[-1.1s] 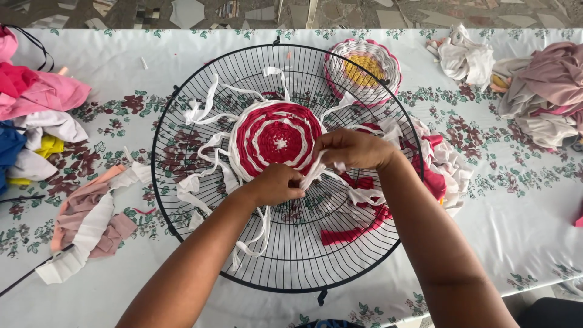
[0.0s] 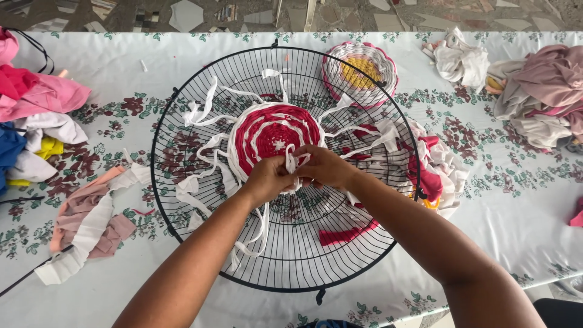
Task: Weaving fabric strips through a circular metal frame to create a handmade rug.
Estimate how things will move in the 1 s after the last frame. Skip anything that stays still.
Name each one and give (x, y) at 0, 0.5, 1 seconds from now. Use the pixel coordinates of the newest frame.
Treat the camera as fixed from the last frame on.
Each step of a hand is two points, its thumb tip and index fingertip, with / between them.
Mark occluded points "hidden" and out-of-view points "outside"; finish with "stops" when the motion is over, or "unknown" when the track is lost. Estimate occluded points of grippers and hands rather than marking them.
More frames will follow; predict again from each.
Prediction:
left hand: (297, 178)/(295, 175) (290, 168)/(293, 171) (295, 175)/(295, 172)

